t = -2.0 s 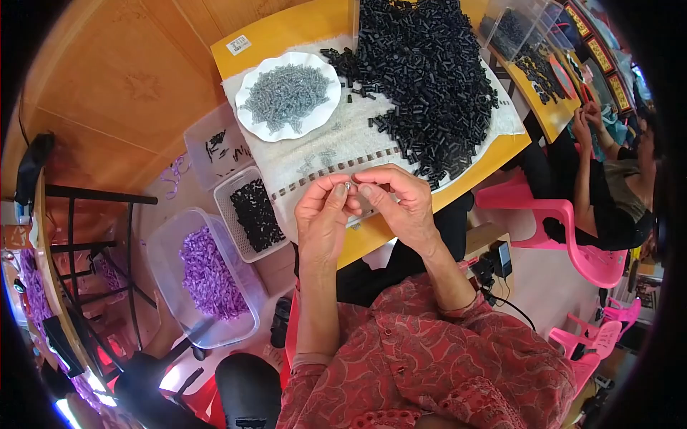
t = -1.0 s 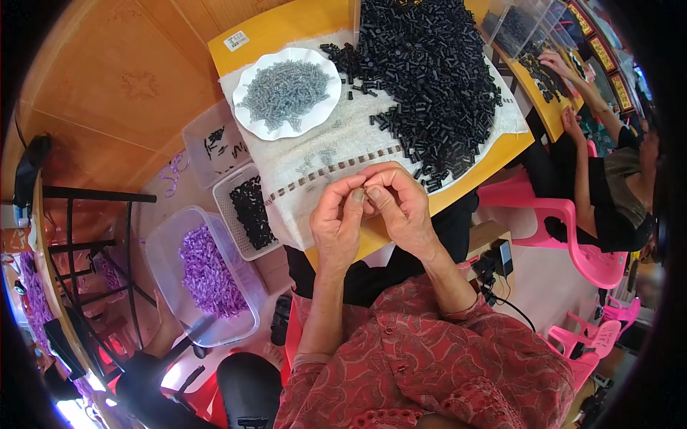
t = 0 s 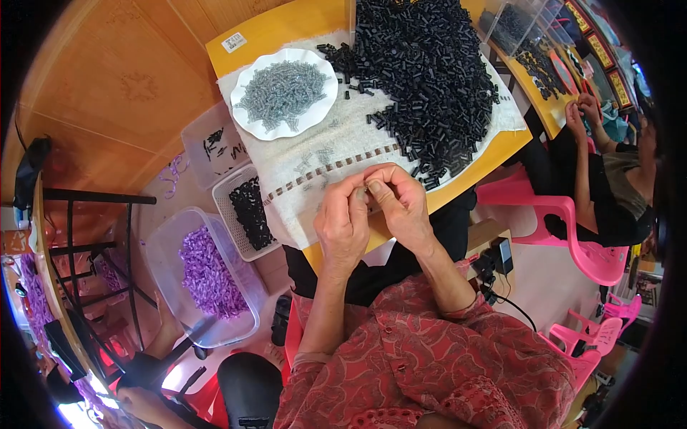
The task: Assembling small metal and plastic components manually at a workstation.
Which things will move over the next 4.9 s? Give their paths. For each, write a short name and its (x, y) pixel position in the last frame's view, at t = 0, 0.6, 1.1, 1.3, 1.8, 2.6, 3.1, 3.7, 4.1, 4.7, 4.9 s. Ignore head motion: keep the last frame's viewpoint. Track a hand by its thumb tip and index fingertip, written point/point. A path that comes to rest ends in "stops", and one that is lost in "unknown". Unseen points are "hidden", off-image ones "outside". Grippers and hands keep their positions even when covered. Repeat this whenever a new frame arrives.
black plastic tube piece: hidden hidden hidden hidden hidden hidden hidden (360, 178) (354, 186) stops
left hand: (359, 190)/(358, 179) (359, 191)/(360, 177) (351, 193)/(352, 181) (333, 192)/(333, 180) (325, 186)/(331, 174) (328, 185)/(336, 175) (336, 187)/(342, 173) (331, 188)/(340, 175) (337, 189)/(346, 179) (350, 194)/(350, 184) (350, 195)/(350, 186)
right hand: (371, 184)/(368, 185) (371, 187)/(369, 185) (367, 191)/(363, 190) (370, 183)/(368, 178) (355, 178)/(356, 172) (390, 130)/(387, 125) (383, 137)/(378, 129) (367, 181)/(361, 172) (365, 190)/(358, 181) (369, 194)/(363, 185) (364, 198)/(360, 189)

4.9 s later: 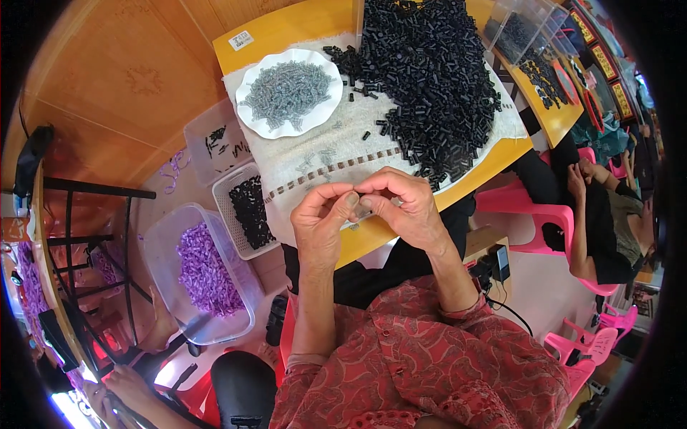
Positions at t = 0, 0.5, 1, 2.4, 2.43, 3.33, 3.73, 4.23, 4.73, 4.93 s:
black plastic tube piece: (354, 191) (345, 190) (337, 184) (342, 184) (342, 184) (348, 188) (352, 189) stops
black plastic cap piece: (366, 135) (366, 135) hidden (356, 179) (356, 179) (354, 185) (356, 187) (358, 193) stops
left hand: (351, 196)/(351, 187) (331, 188)/(336, 179) (325, 189)/(330, 172) (340, 193)/(337, 176) (340, 193)/(337, 176) (351, 195)/(346, 178) (349, 195)/(349, 182) stops
right hand: (365, 200)/(361, 190) (367, 188)/(363, 178) (386, 145)/(370, 136) (366, 185)/(363, 176) (366, 185)/(363, 176) (367, 184)/(367, 179) (371, 192)/(371, 185) (370, 194)/(371, 190) stops

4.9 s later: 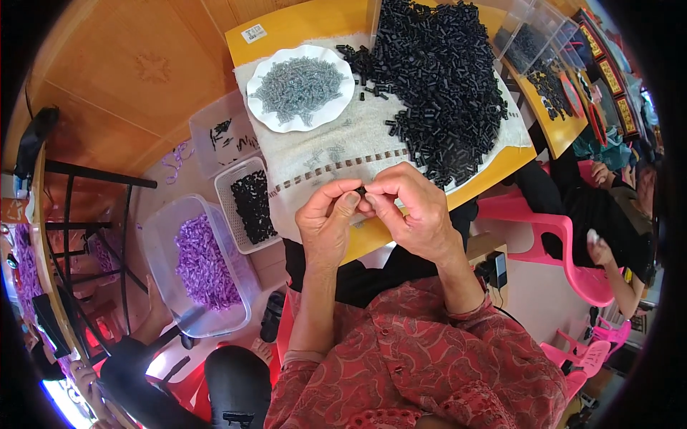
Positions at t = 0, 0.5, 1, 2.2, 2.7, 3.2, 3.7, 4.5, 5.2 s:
left hand: (352, 195)/(354, 181) (357, 196)/(359, 185) (360, 200)/(361, 188) (341, 194)/(346, 177) (349, 193)/(347, 167) (371, 216)/(349, 174) (368, 211)/(346, 170) (214, 207)/(219, 201) (242, 193)/(243, 178)
right hand: (375, 194)/(379, 187) (378, 196)/(381, 191) (379, 205)/(384, 200) (363, 205)/(373, 191) (364, 208)/(362, 179) (367, 202)/(367, 181) (365, 204)/(366, 180) (354, 219)/(350, 211) (396, 138)/(389, 130)

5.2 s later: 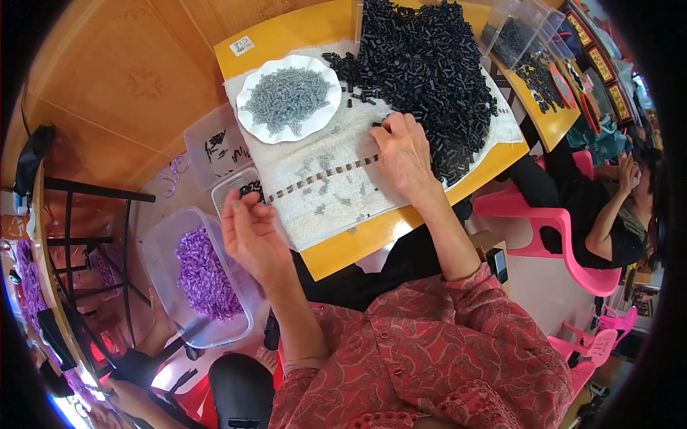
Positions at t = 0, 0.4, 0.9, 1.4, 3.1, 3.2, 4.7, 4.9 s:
black plastic tube piece: (377, 124) (365, 153) (348, 191) (319, 189) (334, 191) stops
left hand: (236, 204)/(236, 189) (304, 192)/(306, 178) (349, 202)/(342, 183) (310, 196)/(314, 177) (327, 202)/(322, 182) (328, 202)/(323, 182) (320, 196)/(321, 180) (322, 196)/(323, 179)
right hand: (386, 142)/(378, 134) (376, 153)/(375, 148) (355, 184)/(352, 183) (357, 178)/(361, 174) (349, 200)/(348, 190) (349, 200)/(348, 190) (353, 194)/(355, 186) (349, 198)/(351, 188)

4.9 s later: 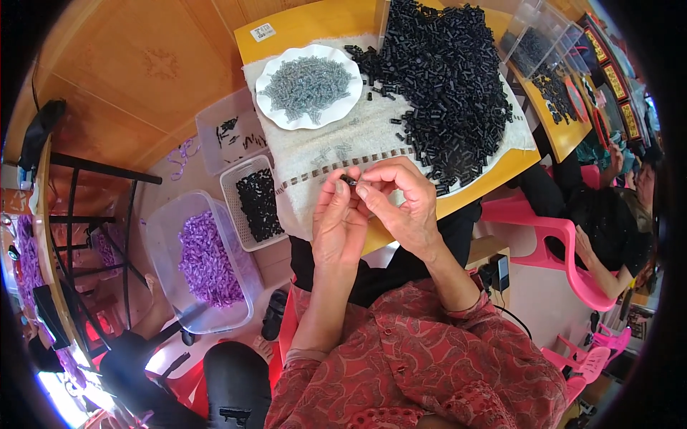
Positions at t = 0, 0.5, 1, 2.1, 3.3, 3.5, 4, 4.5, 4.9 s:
black plastic cap piece: hidden hidden hidden hidden hidden hidden (394, 138) (369, 178) (365, 180)
right hand: (365, 190)/(368, 180) (367, 187)/(367, 176) (364, 189)/(362, 176) (357, 193)/(356, 182) (419, 145)/(418, 138) (414, 146)/(414, 139) (403, 142)/(402, 138) (375, 189)/(376, 173) (373, 191)/(369, 179)

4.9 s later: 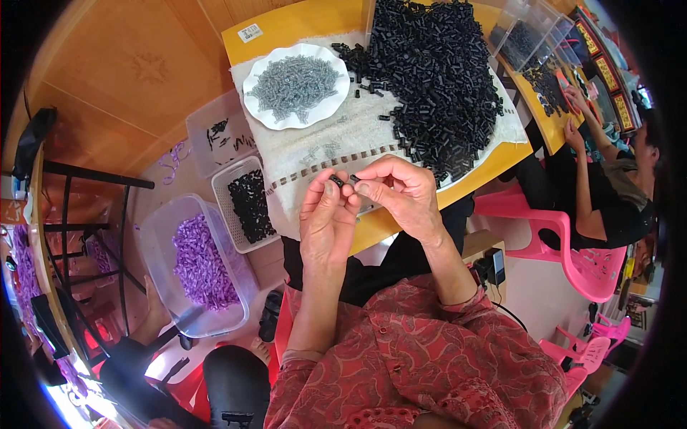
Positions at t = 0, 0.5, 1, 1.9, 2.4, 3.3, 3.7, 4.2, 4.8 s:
black plastic tube piece: (336, 180) (335, 179) (336, 179) (338, 182) (340, 184) (354, 186) (354, 191) (344, 183) hidden
black plastic cap piece: (354, 178) (345, 187) (344, 186) (344, 188) (345, 190) (356, 193) (357, 195) hidden hidden
left hand: (327, 188)/(327, 170) (323, 186)/(326, 170) (328, 188)/(327, 171) (327, 186)/(331, 173) (331, 190)/(333, 174) (355, 205)/(348, 166) (355, 210)/(344, 173) (342, 190)/(335, 163) (212, 206)/(221, 193)
right hand: (362, 189)/(358, 177) (353, 195)/(355, 189) (350, 197)/(354, 187) (350, 195)/(352, 189) (351, 196)/(357, 189) (355, 197)/(359, 177) (356, 201)/(363, 186) (353, 198)/(348, 173) (430, 138)/(429, 124)

